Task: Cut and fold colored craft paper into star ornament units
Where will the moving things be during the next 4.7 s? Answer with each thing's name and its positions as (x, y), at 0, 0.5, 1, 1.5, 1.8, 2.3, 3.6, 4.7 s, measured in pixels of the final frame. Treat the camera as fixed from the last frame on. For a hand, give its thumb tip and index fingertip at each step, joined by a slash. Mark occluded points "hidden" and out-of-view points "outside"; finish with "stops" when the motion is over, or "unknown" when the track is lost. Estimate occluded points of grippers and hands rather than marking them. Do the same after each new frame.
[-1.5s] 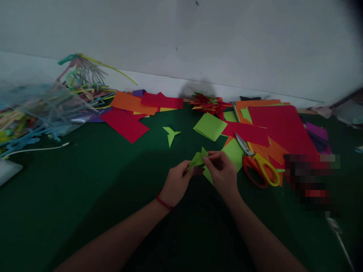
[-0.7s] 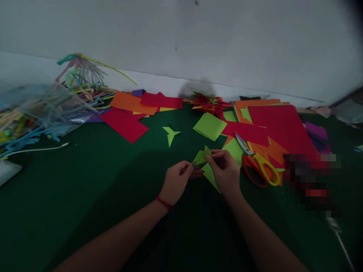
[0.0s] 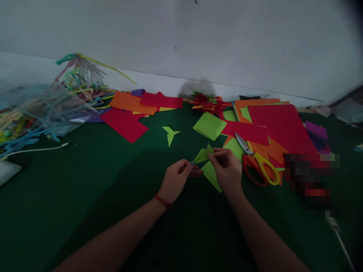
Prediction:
folded lime-green origami unit: (202, 156) (202, 156) (196, 157) (199, 158) (199, 158) (199, 160) (207, 160) (199, 165)
left hand: (194, 164)/(197, 169) (196, 166)/(200, 171) (195, 164)/(196, 170) (196, 166)/(198, 170) (197, 167)/(199, 170) (200, 171)/(204, 168) (198, 166)/(199, 178) (201, 174)/(201, 176)
right hand: (210, 155)/(214, 158) (208, 157)/(213, 159) (201, 160)/(205, 154) (197, 161)/(201, 165) (197, 162)/(202, 166) (200, 163)/(202, 164) (206, 156)/(212, 163) (199, 163)/(206, 169)

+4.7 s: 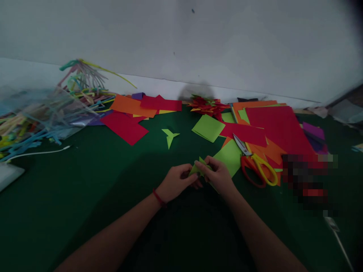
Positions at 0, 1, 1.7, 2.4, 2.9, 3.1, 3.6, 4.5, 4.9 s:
folded lime-green origami unit: (198, 167) (236, 144) (235, 141) (236, 140) (234, 142) (228, 142) (227, 109) (246, 112) (249, 113)
folded orange origami unit: hidden hidden hidden (217, 123) (204, 91) (189, 113) (184, 124) (190, 123) (196, 127)
lime-green paper square: (208, 128) (217, 129) (216, 151) (212, 152) stops
left hand: (200, 175)/(200, 177) (213, 153)/(215, 142) (209, 129)/(203, 132) (219, 122)/(216, 120) (198, 93)/(196, 94) (182, 110)/(179, 112) (178, 118)/(180, 117) (191, 124)/(188, 119) (194, 127)/(196, 126)
right hand: (197, 165)/(205, 171) (243, 141)/(242, 150) (242, 139)/(239, 148) (242, 139)/(239, 149) (237, 140)/(235, 144) (229, 142)/(229, 144) (233, 115)/(238, 110) (236, 116)/(242, 111) (237, 116)/(238, 110)

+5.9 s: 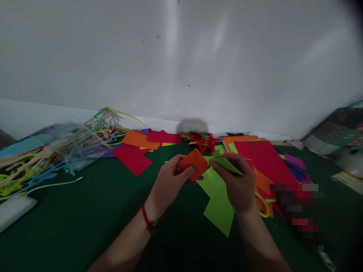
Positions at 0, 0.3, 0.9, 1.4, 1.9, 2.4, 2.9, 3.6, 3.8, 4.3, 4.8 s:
folded lime-green origami unit: (224, 162) (224, 164) (226, 164) (219, 159) (213, 160) (210, 162) (209, 165) stops
left hand: (197, 165)/(196, 163) (196, 165)/(195, 162) (199, 168)/(196, 162) (196, 166)/(194, 161) (195, 165)/(194, 160) (195, 165)/(195, 161) (194, 166)/(194, 162) (188, 161)/(185, 176) (187, 161)/(183, 176) (189, 161)/(182, 176) (190, 162)/(185, 175)
right hand: (214, 164)/(221, 157) (213, 166)/(220, 158) (215, 165)/(220, 162) (216, 162)/(215, 157) (215, 164)/(216, 162) (214, 163)/(210, 161) (214, 166)/(209, 165) (207, 167)/(203, 164) (208, 167)/(210, 164) (207, 167)/(209, 169) (207, 166)/(210, 166)

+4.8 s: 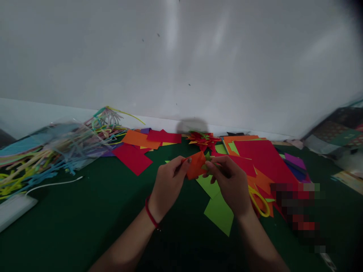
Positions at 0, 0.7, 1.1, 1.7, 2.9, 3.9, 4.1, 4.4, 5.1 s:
folded lime-green origami unit: (208, 163) (210, 163) (210, 163) (218, 169) (213, 168) (210, 173) (213, 172) stops
left hand: (191, 161)/(186, 175) (191, 161)/(186, 175) (190, 160)/(186, 174) (185, 154)/(191, 152) (195, 165)/(195, 161) (189, 159)/(190, 158) (191, 160)/(192, 158) (192, 163)/(195, 158) (191, 165)/(197, 160)
right hand: (208, 165)/(211, 165) (209, 168)/(211, 170) (206, 169)/(209, 169) (213, 171)/(205, 163) (211, 167)/(211, 167) (201, 173)/(200, 171) (204, 167)/(203, 167) (206, 166)/(204, 165) (205, 168)/(206, 167)

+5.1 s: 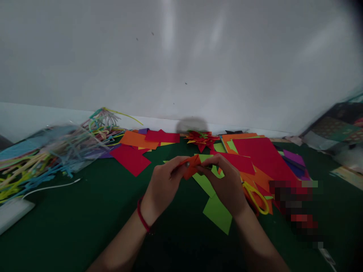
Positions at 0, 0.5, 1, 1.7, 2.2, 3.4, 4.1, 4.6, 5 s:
folded lime-green origami unit: (211, 168) (209, 171) (209, 171) (202, 168) (201, 170) (201, 166) (206, 167) (203, 181) (201, 181)
left hand: (187, 165)/(194, 159) (189, 165)/(194, 161) (190, 166)/(195, 164) (189, 162)/(189, 167) (187, 163)/(187, 170) (185, 159)/(187, 162) (190, 170)/(190, 160) (193, 168)/(193, 166) (192, 169)/(192, 167)
right hand: (202, 168)/(203, 167) (198, 173)/(205, 165) (199, 172)/(202, 173) (200, 169)/(204, 167) (199, 169)/(203, 168) (196, 171)/(201, 164) (217, 166)/(212, 158) (201, 176)/(204, 173) (197, 173)/(205, 171)

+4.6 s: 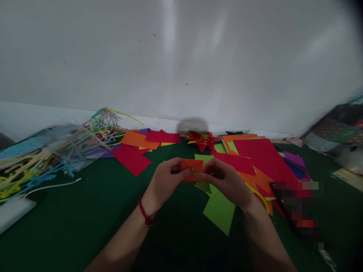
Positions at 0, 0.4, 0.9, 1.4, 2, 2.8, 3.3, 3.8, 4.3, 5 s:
folded lime-green origami unit: (203, 181) (201, 181) (205, 173) (198, 177) (197, 175) (197, 169) (197, 169) (195, 170) (192, 174) (189, 168)
folded orange origami unit: (192, 169) (191, 168) (197, 157) (197, 156) (201, 155) (195, 158) (197, 158) (202, 161) stops
left hand: (193, 168)/(193, 166) (192, 169)/(193, 167) (198, 168)/(193, 157) (194, 171)/(193, 168) (195, 168)/(195, 172) (198, 169)/(198, 165) (197, 166)/(198, 166) (197, 168)/(198, 170) (190, 163)/(186, 177) (198, 171)/(198, 170)
right hand: (201, 176)/(204, 174) (198, 173)/(205, 171) (203, 164)/(206, 168) (202, 165)/(201, 164) (203, 163)/(204, 163) (205, 163)/(206, 164) (202, 165)/(202, 166) (200, 166)/(199, 162) (200, 165)/(199, 163) (198, 169)/(196, 163)

